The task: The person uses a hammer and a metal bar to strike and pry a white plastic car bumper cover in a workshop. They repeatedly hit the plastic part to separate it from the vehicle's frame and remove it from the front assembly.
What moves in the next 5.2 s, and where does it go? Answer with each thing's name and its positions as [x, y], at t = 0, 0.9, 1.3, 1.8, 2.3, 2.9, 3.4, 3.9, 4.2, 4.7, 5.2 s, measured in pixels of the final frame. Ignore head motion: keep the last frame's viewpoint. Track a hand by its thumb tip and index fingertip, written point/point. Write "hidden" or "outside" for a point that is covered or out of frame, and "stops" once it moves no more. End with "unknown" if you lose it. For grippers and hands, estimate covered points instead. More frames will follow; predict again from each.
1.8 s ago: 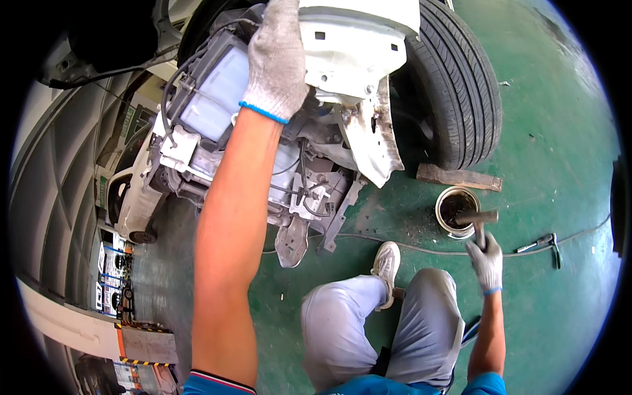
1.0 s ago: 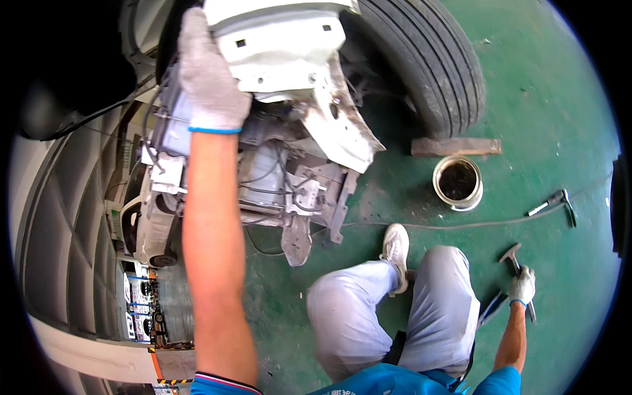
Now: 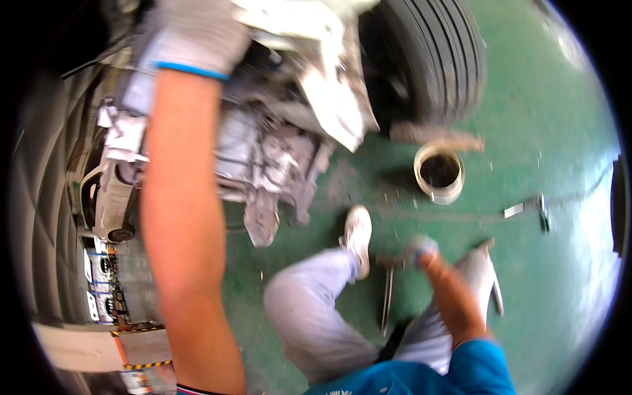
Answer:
sledgehammer with metal handle: [387, 288] [380, 195] [311, 133] [308, 111] [324, 122] [295, 116] [310, 104] [294, 117] [280, 222] [286, 179] [284, 235]
right hand: [401, 262]/[408, 255] [362, 232]/[371, 197] [325, 157]/[346, 121] [319, 137]/[342, 101] [321, 216]/[325, 183] [306, 142]/[330, 109] [307, 200]/[320, 166] [302, 137]/[337, 111] [281, 233]/[295, 213] [294, 200]/[309, 167] [284, 250]/[290, 225]

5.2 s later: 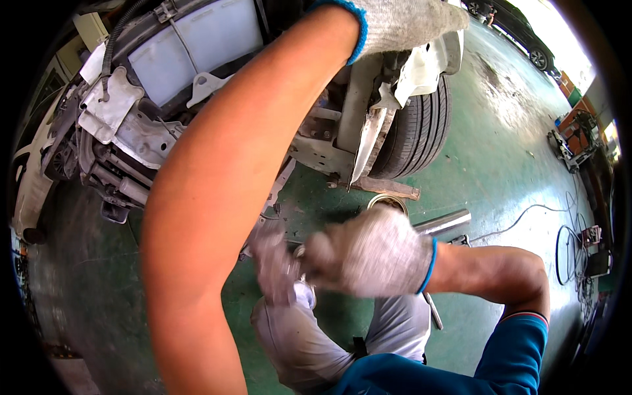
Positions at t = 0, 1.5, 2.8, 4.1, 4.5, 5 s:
sledgehammer with metal handle: [321, 257] [367, 276] hidden [357, 280] stops
white car fender panel: [449, 38] [396, 44] [419, 30] [426, 13] [425, 13] [432, 16]
left hand: [462, 19]/[438, 39] [377, 91]/[366, 76] [382, 95]/[359, 71] [417, 108]/[397, 84] [411, 107]/[394, 86] [386, 110]/[360, 74]
right hand: [323, 271]/[334, 246] [364, 295]/[364, 295] [396, 288]/[395, 287] [435, 96]/[441, 78] [427, 89]/[436, 88] [431, 93]/[438, 87]

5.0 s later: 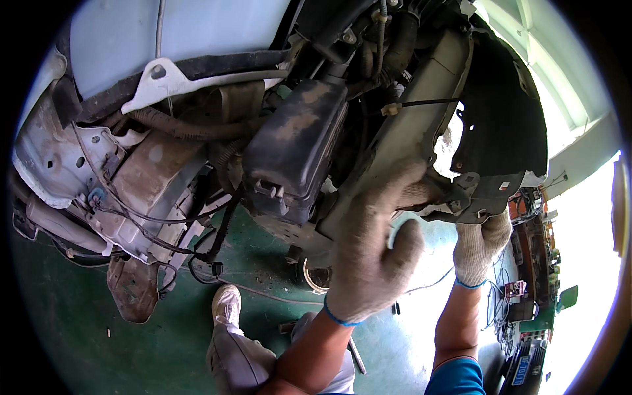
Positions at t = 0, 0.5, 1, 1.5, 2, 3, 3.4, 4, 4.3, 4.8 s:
slim chisel-peen hammer: [354, 354] [354, 354] [354, 354] [354, 354] [354, 354] [357, 350] [387, 360] outside outside outside
white car fender panel: [502, 123] [505, 124] [505, 123] [508, 129] [505, 125] [449, 129] [494, 138] [496, 165] [496, 165] [490, 170]
left hand: [420, 219]/[411, 164] [397, 208]/[372, 160] [392, 206]/[361, 162] [409, 210]/[388, 162] [447, 215]/[444, 184] [438, 190]/[419, 176] [417, 237]/[417, 214] [328, 385]/[293, 338] [488, 246]/[444, 224] [439, 189]/[454, 202]
right hand: [459, 203]/[466, 195] [450, 209]/[465, 191] [454, 211]/[465, 193] [442, 220]/[458, 199] [423, 257]/[425, 251] [349, 352]/[351, 352] [369, 375]/[372, 370] outside outside outside

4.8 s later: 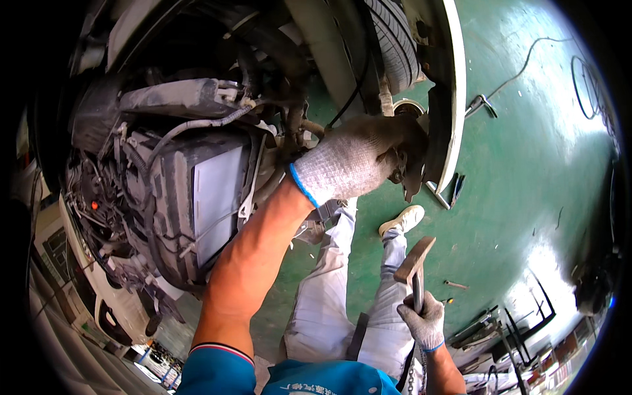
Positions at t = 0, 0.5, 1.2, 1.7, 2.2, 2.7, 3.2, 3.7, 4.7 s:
slim chisel-peen hammer: [418, 290] [383, 288] [370, 281] [353, 190] [356, 182] [350, 186] [338, 199] [362, 171] [244, 252]
white car fender panel: [441, 94] [444, 103] [446, 107] stops
left hand: [391, 150]/[415, 140] [375, 158]/[389, 137] [342, 237]/[352, 211] [377, 177]/[372, 180] [375, 181]/[361, 168] [368, 190]/[357, 182] [364, 193]/[356, 199] [380, 169]/[359, 164] [295, 225]/[289, 209]
right hand: [399, 309]/[407, 306] [364, 305]/[371, 304] [357, 297]/[368, 282] [316, 247]/[310, 254] [299, 231]/[290, 240] [291, 234]/[289, 247] [303, 253]/[309, 249] [294, 227]/[302, 211] [245, 265]/[243, 247]

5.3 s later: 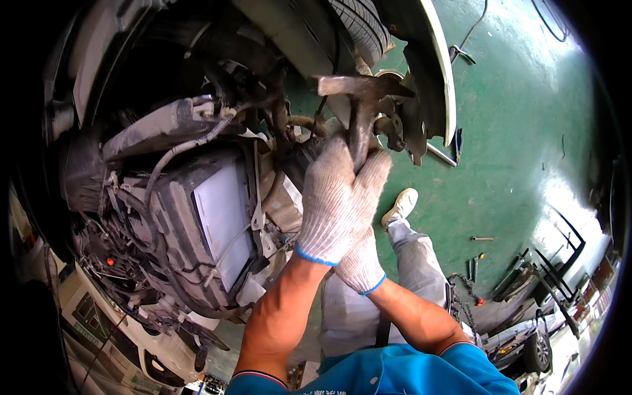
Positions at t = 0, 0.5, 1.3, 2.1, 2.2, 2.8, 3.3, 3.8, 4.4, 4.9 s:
slim chisel-peen hammer: [358, 148] [343, 146] [356, 132] [379, 226] [399, 238] [436, 228] [441, 169] [445, 157] [449, 181] [433, 189]
white car fender panel: [432, 69] [432, 69] [432, 69] [432, 69] [432, 69] [444, 36] [455, 29] [463, 26] [471, 26] [472, 29]
left hand: [382, 162]/[364, 167] [374, 150]/[353, 151] [385, 157]/[359, 168] [374, 228]/[376, 213] [361, 217]/[365, 194] [415, 164]/[405, 136] [419, 140]/[407, 132] [429, 153]/[403, 128] stops
right hand: [316, 237]/[320, 217] [309, 227]/[306, 211] [317, 233]/[317, 213] [351, 248]/[350, 235] [372, 252]/[372, 241] [413, 276]/[425, 225] [437, 191]/[426, 198] [445, 206]/[428, 213] [432, 215]/[419, 225] [433, 203]/[412, 234]

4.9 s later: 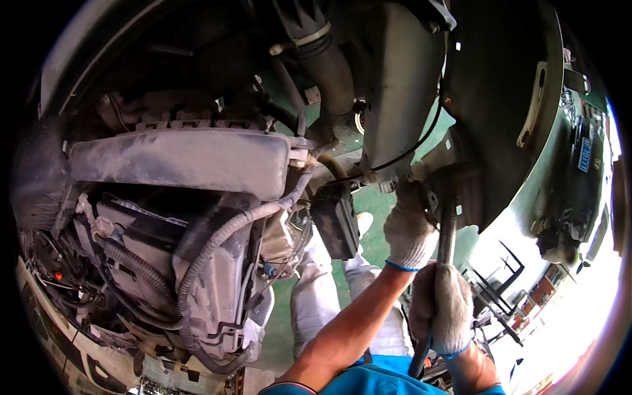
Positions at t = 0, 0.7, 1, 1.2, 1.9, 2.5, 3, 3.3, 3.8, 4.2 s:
slim chisel-peen hammer: [446, 247] [443, 247] [523, 270] [469, 231] [454, 256] [466, 263] [443, 241] [426, 209] [399, 148] [397, 149]
white car fender panel: [504, 118] [498, 110] [500, 110] [497, 108] [478, 95] [421, 104] [414, 117] [408, 120] [420, 124] [418, 137]
left hand: [425, 198]/[409, 176] [431, 199]/[412, 182] [427, 193]/[399, 171] [428, 192]/[401, 172] [427, 191]/[402, 173] [415, 178]/[400, 174] [412, 220]/[403, 189] [413, 205]/[405, 186] [420, 196]/[406, 190] [424, 198]/[387, 190]
right hand: [449, 261]/[423, 280] [452, 270]/[433, 288] [456, 281]/[434, 298] [467, 280]/[431, 302] [447, 302]/[420, 309] [454, 277]/[455, 276] [439, 252]/[438, 251] [425, 220]/[427, 217] [397, 156]/[400, 155] [393, 153]/[396, 155]

